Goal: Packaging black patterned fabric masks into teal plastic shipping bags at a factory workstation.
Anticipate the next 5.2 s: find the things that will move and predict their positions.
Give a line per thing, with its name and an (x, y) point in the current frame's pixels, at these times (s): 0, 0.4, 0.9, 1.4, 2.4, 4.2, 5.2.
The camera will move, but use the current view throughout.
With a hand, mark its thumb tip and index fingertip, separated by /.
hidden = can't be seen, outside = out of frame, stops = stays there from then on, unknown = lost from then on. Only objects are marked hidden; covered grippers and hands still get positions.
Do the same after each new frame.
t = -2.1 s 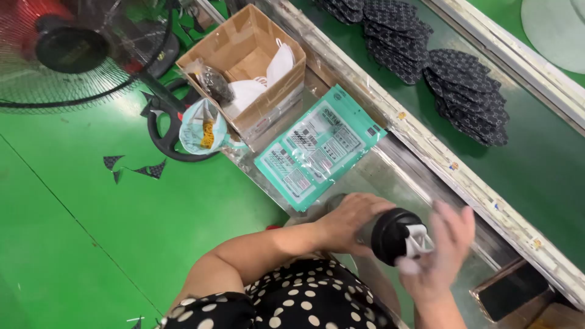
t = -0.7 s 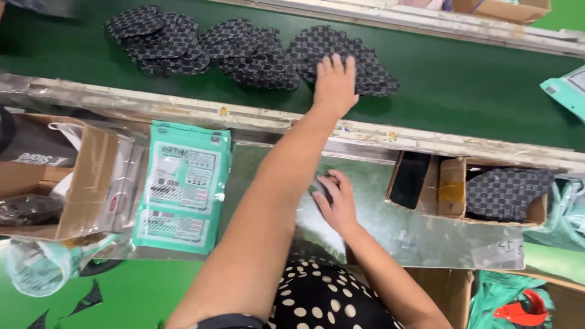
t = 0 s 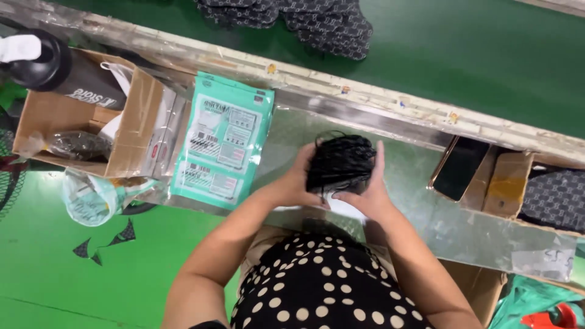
stack of black patterned masks: (341, 164) (324, 175) (338, 167) (354, 140) (309, 168) (552, 103) (552, 103)
stack of black patterned masks: (329, 27) (329, 27) (329, 27) (329, 27) (329, 27) (329, 27) (335, 170)
teal plastic bag: (226, 133) (226, 133) (220, 132) (273, 124) (312, 170) (545, 91) (545, 91)
left hand: (326, 202)/(320, 140) (297, 165)/(302, 142) (234, 102)/(228, 91) (290, 163)/(299, 157) (336, 166)/(336, 164) (241, 219)/(249, 193) (313, 183)/(316, 147)
right hand: (335, 189)/(373, 142) (323, 190)/(336, 155) (343, 184)/(336, 170) (335, 158)/(336, 152) (321, 193)/(325, 186) unknown

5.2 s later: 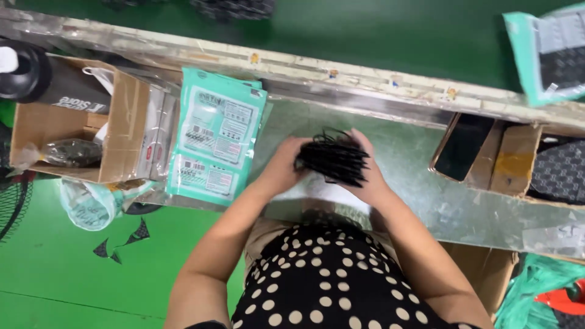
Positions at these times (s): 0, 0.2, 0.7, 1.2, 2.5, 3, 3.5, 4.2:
stack of black patterned masks: (333, 159) (322, 167) (336, 158) (348, 144) (304, 169) (317, 180) (319, 172) (522, 68)
stack of black patterned masks: (233, 8) (233, 8) (233, 8) (233, 8) (233, 8) (233, 8) (233, 8) (372, 129)
teal plastic bag: (219, 126) (219, 126) (215, 135) (260, 123) (313, 157) (322, 172) (326, 164) (506, 55)
left hand: (314, 173)/(313, 136) (314, 164)/(311, 134) (232, 100)/(226, 90) (283, 143)/(288, 133) (311, 138)/(308, 133) (326, 160)/(323, 152) (322, 144)/(318, 139) (337, 122)/(366, 105)
right hand: (330, 179)/(353, 132) (326, 180)/(336, 140) (335, 169)/(332, 157) (336, 154)/(335, 143) (326, 181)/(322, 170) (335, 158)/(332, 148) (347, 155)/(350, 152) (381, 145)/(400, 123)

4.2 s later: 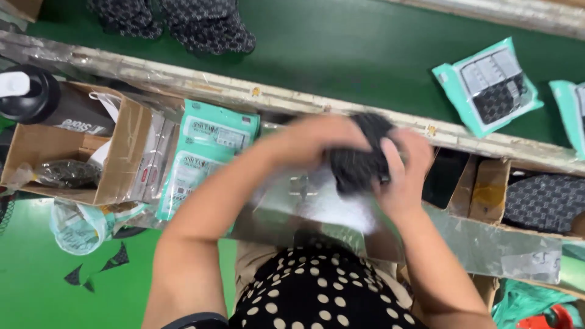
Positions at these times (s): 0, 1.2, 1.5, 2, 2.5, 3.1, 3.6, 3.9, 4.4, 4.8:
stack of black patterned masks: (360, 154) (315, 188) (317, 178) (321, 171) (320, 173) (263, 192) (304, 207) (300, 202) (319, 160) (482, 75)
stack of black patterned masks: (208, 26) (208, 26) (208, 26) (208, 26) (208, 26) (208, 26) (208, 26) (208, 26) (208, 26) (303, 42)
teal plastic bag: (194, 178) (199, 194) (199, 190) (247, 179) (239, 199) (274, 194) (307, 202) (304, 198) (328, 162) (479, 75)
left hand: (328, 146)/(354, 132) (216, 162)/(206, 155) (224, 167)/(217, 162) (279, 195)/(284, 184) (266, 163)/(264, 162) (299, 174)/(300, 169) (309, 189)/(309, 181) (310, 186)/(305, 176) (300, 130)/(301, 126) (309, 71)/(313, 51)
right hand: (368, 169)/(385, 149) (326, 197)/(320, 183) (322, 198)/(318, 183) (304, 196)/(303, 186) (302, 196)/(300, 185) (301, 203)/(293, 191) (319, 185)/(318, 177) (321, 185)/(321, 178) (367, 166)/(366, 168) (358, 172)/(372, 157)

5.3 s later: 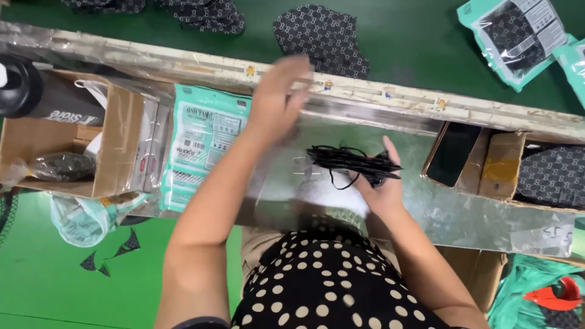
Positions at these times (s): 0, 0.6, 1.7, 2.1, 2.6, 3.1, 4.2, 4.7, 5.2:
stack of black patterned masks: (355, 163) (349, 170) (313, 183) (326, 164) (330, 156) (341, 158) (331, 170) (302, 171) (311, 180)
teal plastic bag: (206, 139) (206, 139) (206, 139) (205, 159) (243, 143) (266, 151) (287, 175) (296, 169) (308, 171)
left hand: (312, 92)/(312, 77) (319, 66)/(325, 56) (283, 170)/(287, 150) (212, 122)/(204, 112) (266, 162)/(270, 154) (292, 169)/(283, 148) (290, 159)/(287, 161) (313, 165)/(316, 163) (308, 167)/(299, 153)
right hand: (351, 179)/(386, 142) (359, 178)/(363, 164) (311, 191)/(329, 148) (322, 181)/(319, 169) (323, 172)/(320, 155) (317, 178)/(317, 165) (316, 193)/(314, 183) (322, 194)/(323, 183) (326, 179)/(323, 167)

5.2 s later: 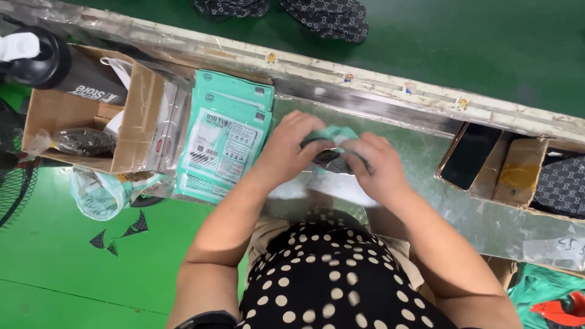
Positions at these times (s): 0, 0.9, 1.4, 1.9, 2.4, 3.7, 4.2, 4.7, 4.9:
stack of black patterned masks: (329, 159) (326, 155) (513, 46) stops
stack of black patterned masks: (326, 19) (326, 19) (332, 3) (337, 155) (339, 166) (341, 151) (313, 171) (321, 181) (319, 186)
teal plastic bag: (329, 148) (334, 153) outside stops
teal plastic bag: (222, 146) (222, 146) (222, 146) (222, 146) (197, 167) (295, 176) (319, 166) (325, 176) (324, 179)
left hand: (330, 144)/(322, 128) (326, 124)/(325, 116) (331, 42)/(340, 29) (319, 184)/(319, 121) (245, 129)/(242, 120) (304, 140)/(302, 141) (320, 141)/(312, 139) (330, 160)/(329, 153) (334, 164)/(329, 153)
right hand: (347, 158)/(345, 146) (362, 154)/(365, 149) (395, 142)/(408, 124) (332, 183)/(361, 134) (342, 170)/(340, 155) (337, 175)/(334, 165) (341, 173)/(343, 160) (340, 164)/(338, 156) (341, 164)/(340, 156)

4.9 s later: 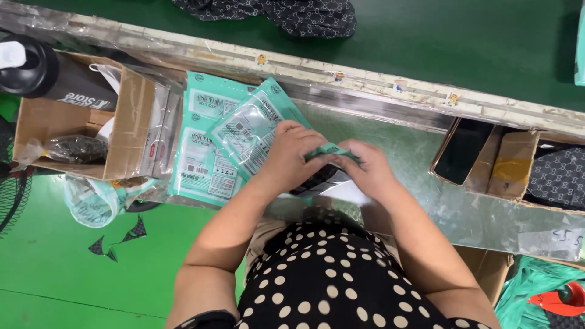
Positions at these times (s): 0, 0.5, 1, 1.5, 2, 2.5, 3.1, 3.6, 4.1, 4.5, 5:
stack of black patterned masks: (316, 178) (405, 80) (498, 52) stops
stack of black patterned masks: (311, 17) (311, 17) (390, 117) (347, 162) (333, 166) (360, 153) (351, 152) (337, 146) (321, 165) (317, 181) (317, 174)
teal plastic bag: (322, 171) (417, 79) (482, 45) stops
teal plastic bag: (254, 126) (254, 126) (254, 126) (254, 126) (247, 136) (272, 129) (288, 160) (302, 166) (324, 153) (324, 174) (321, 168)
left hand: (330, 156)/(326, 146) (311, 53)/(299, 13) (345, 129)/(376, 109) (315, 161)/(328, 121) (284, 141)/(291, 122) (302, 148)/(309, 141) (320, 143)/(319, 132) (314, 135)/(311, 136) (323, 141)/(314, 135) (327, 156)/(323, 150) (323, 142)/(321, 131)
right hand: (338, 157)/(336, 149) (414, 125)/(410, 119) (379, 129)/(402, 102) (345, 174)/(343, 153) (348, 166)/(347, 145) (349, 171)/(349, 158) (337, 175)/(336, 169) (340, 172)/(338, 166) (339, 166)/(340, 152) (334, 161)/(333, 151) (354, 158)/(357, 155)

